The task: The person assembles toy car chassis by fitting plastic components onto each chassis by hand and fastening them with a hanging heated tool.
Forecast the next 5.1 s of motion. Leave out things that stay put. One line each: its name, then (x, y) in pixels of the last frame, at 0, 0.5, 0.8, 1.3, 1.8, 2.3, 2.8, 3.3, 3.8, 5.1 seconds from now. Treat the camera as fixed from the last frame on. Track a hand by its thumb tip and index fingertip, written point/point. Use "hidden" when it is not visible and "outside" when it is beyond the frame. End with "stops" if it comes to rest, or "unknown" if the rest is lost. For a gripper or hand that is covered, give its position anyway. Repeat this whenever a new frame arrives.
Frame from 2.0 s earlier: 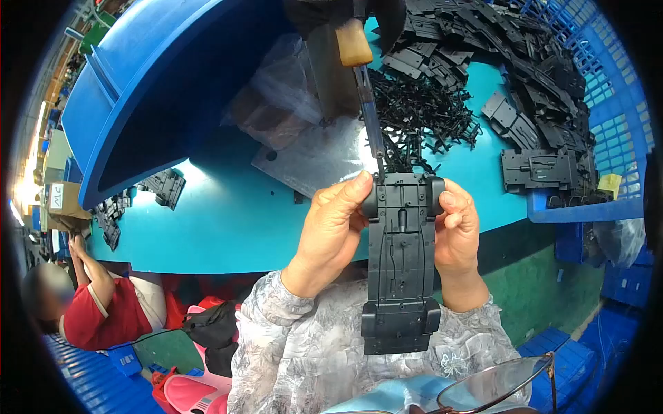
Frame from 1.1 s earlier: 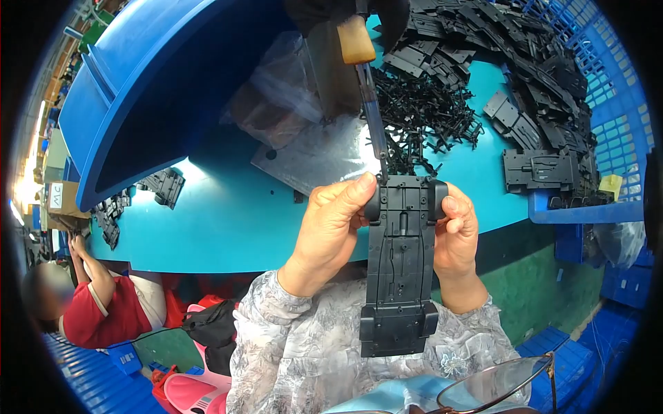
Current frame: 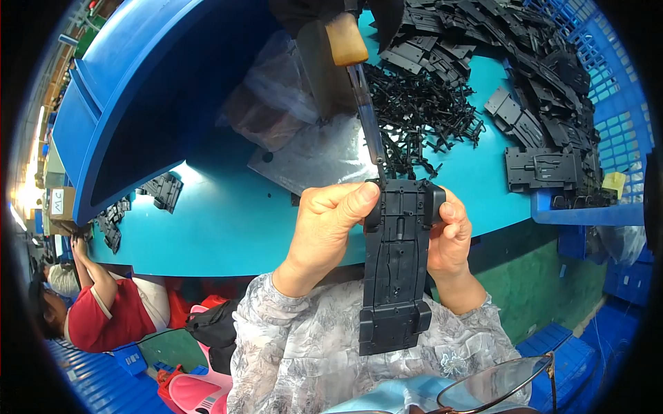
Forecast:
black toy car chassis: (397, 266) (393, 261) (396, 260) (399, 251) (403, 247) stops
left hand: (371, 184)/(389, 202) (359, 183)/(379, 200) (356, 176)/(381, 195) (353, 164)/(377, 172) (352, 152)/(376, 154) (353, 147)/(377, 148) (353, 147)/(376, 147) (353, 148)/(376, 147) (352, 148)/(375, 147) (348, 154)/(371, 153)
right hand: (445, 204)/(422, 199) (437, 203)/(419, 198) (435, 196)/(417, 191) (437, 180)/(429, 185) (439, 169)/(438, 177) (435, 163)/(438, 174) (436, 162)/(445, 181) (438, 161)/(436, 174) (439, 162)/(436, 174) (433, 165)/(440, 177)

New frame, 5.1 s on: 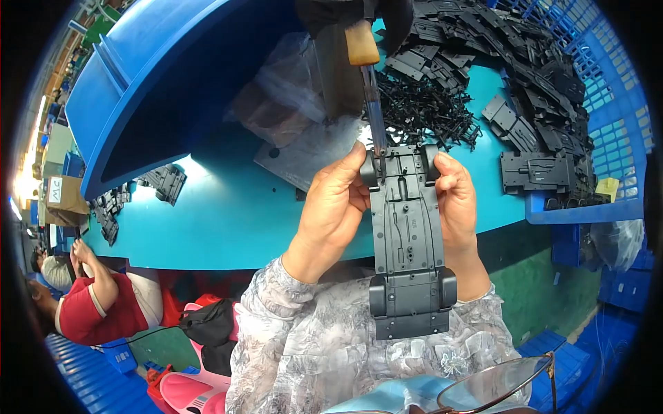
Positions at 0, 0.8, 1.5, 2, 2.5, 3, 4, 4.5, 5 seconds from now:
black toy car chassis: (407, 239) (385, 266) (180, 218) (138, 209) stops
black toy car chassis: (539, 172) (539, 172) (539, 172) (539, 172) (539, 172) (539, 172) (539, 172) (539, 160) (471, 190)
left hand: (357, 148)/(377, 148) (337, 191)/(362, 195) (130, 212)/(137, 208) (135, 203)/(130, 193) (236, 222)/(246, 209) (270, 221)/(282, 210) (290, 225)/(305, 220) (303, 230)/(316, 226) (377, 248)/(386, 236)
right hand: (434, 161)/(440, 173) (412, 199)/(403, 199) (373, 208)/(355, 209) (459, 177)/(453, 166) (508, 185)/(517, 163) (531, 182)/(545, 169) (528, 171)/(530, 141) (520, 164)/(526, 136) (465, 215)/(503, 172)

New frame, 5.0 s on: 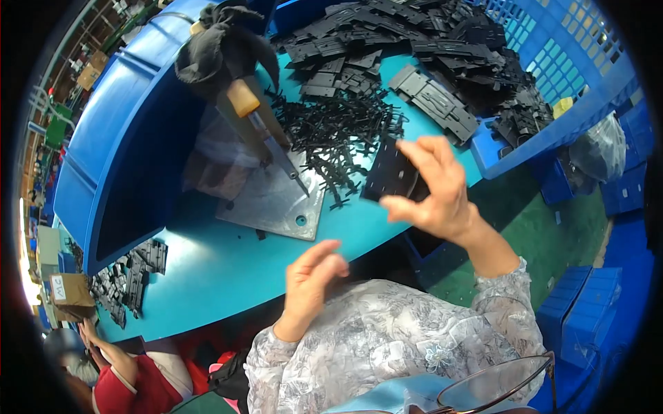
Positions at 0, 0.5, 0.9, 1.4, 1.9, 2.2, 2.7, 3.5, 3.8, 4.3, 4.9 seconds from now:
black toy car chassis: (396, 174) (330, 251) (322, 263) (327, 263) (329, 264) (331, 264) (332, 262) (337, 266) (336, 266) (339, 268) (341, 270)
small black plastic component: hidden hidden (364, 170) (364, 157) (364, 151) (354, 168) (343, 204) (312, 223) (312, 227) hidden hidden
left hand: (331, 257)/(337, 244) (291, 241)/(307, 228) (281, 237)/(290, 224) (292, 235)/(301, 222) (294, 233)/(303, 222) (299, 233)/(306, 221) (305, 230)/(310, 220) (312, 238)/(311, 220) (314, 239)/(312, 220) (325, 250)/(313, 221) (326, 252)/(317, 223)
right hand: (391, 199)/(406, 146) (353, 203)/(352, 192) (370, 175)/(372, 169) (378, 166)/(370, 151) (372, 162)/(366, 147) (365, 172)/(358, 163) (357, 209)/(345, 202) (328, 228)/(315, 220) (326, 230)/(315, 223) (326, 238)/(318, 223) (330, 237)/(320, 225)

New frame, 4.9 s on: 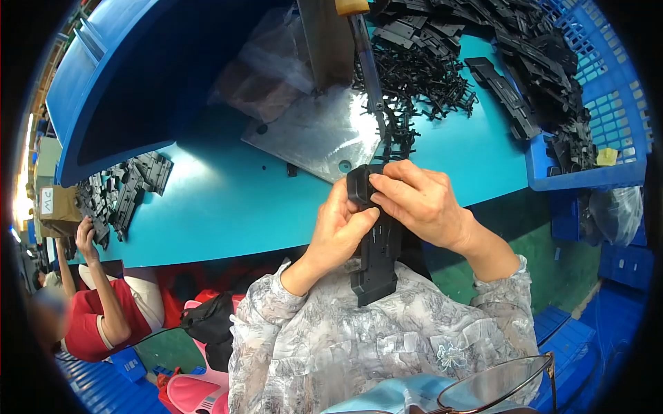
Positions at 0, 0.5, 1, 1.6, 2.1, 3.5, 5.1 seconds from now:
black toy car chassis: (377, 236) (375, 235) (377, 234) (374, 236) (390, 244) (389, 227) (374, 234)
left hand: (372, 211)/(369, 175) (370, 202)/(368, 179) (370, 199)/(368, 177) (366, 196)/(367, 180) (401, 209)/(395, 177) (346, 170)/(360, 166) unknown
right hand: (383, 196)/(380, 179) (395, 195)/(397, 174) (401, 197)/(399, 174) (398, 195)/(395, 176) (405, 220)/(412, 182) (417, 157)/(390, 154) (408, 149)/(381, 144)

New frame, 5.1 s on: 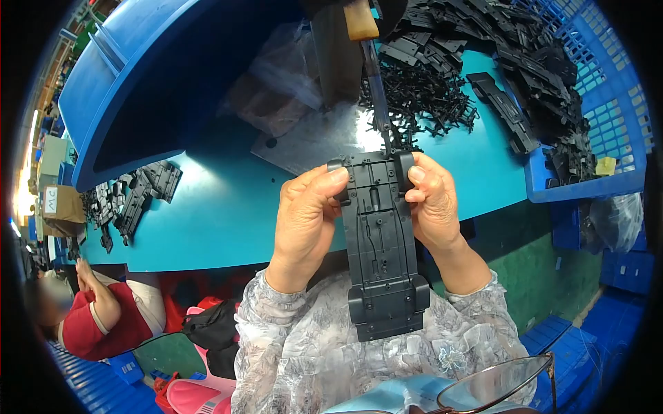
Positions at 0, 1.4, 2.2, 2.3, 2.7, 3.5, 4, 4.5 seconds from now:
black toy car chassis: (380, 245) (380, 242) (377, 241) (376, 241) (372, 235) (371, 219) stops
right hand: (412, 167)/(387, 162) (417, 168)/(392, 164) (415, 171)/(393, 163) (417, 171)/(394, 163) (411, 162)/(387, 158) (412, 140)/(397, 143) (410, 134)/(389, 137) (412, 135)/(392, 137)

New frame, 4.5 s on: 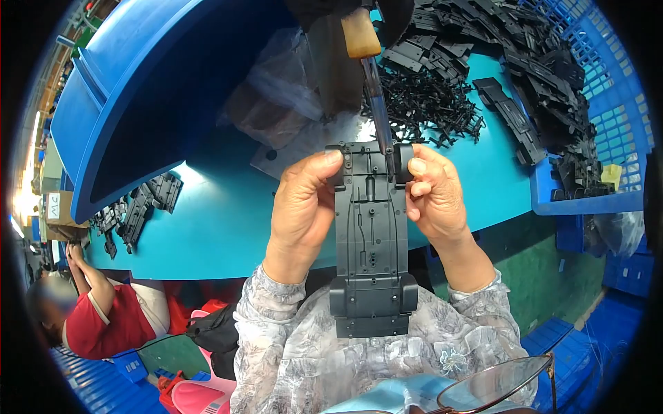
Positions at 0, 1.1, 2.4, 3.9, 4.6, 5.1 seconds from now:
black toy car chassis: (372, 238) (371, 240) (414, 261) stops
left hand: (327, 156)/(343, 153) (327, 158)/(343, 154) (365, 185)/(384, 187) (378, 188)/(399, 189) (379, 195)/(399, 190) (377, 192)/(396, 186)
right hand: (416, 156)/(394, 156) (416, 158)/(395, 157) (451, 180)/(428, 179) (455, 186)/(430, 181) stops

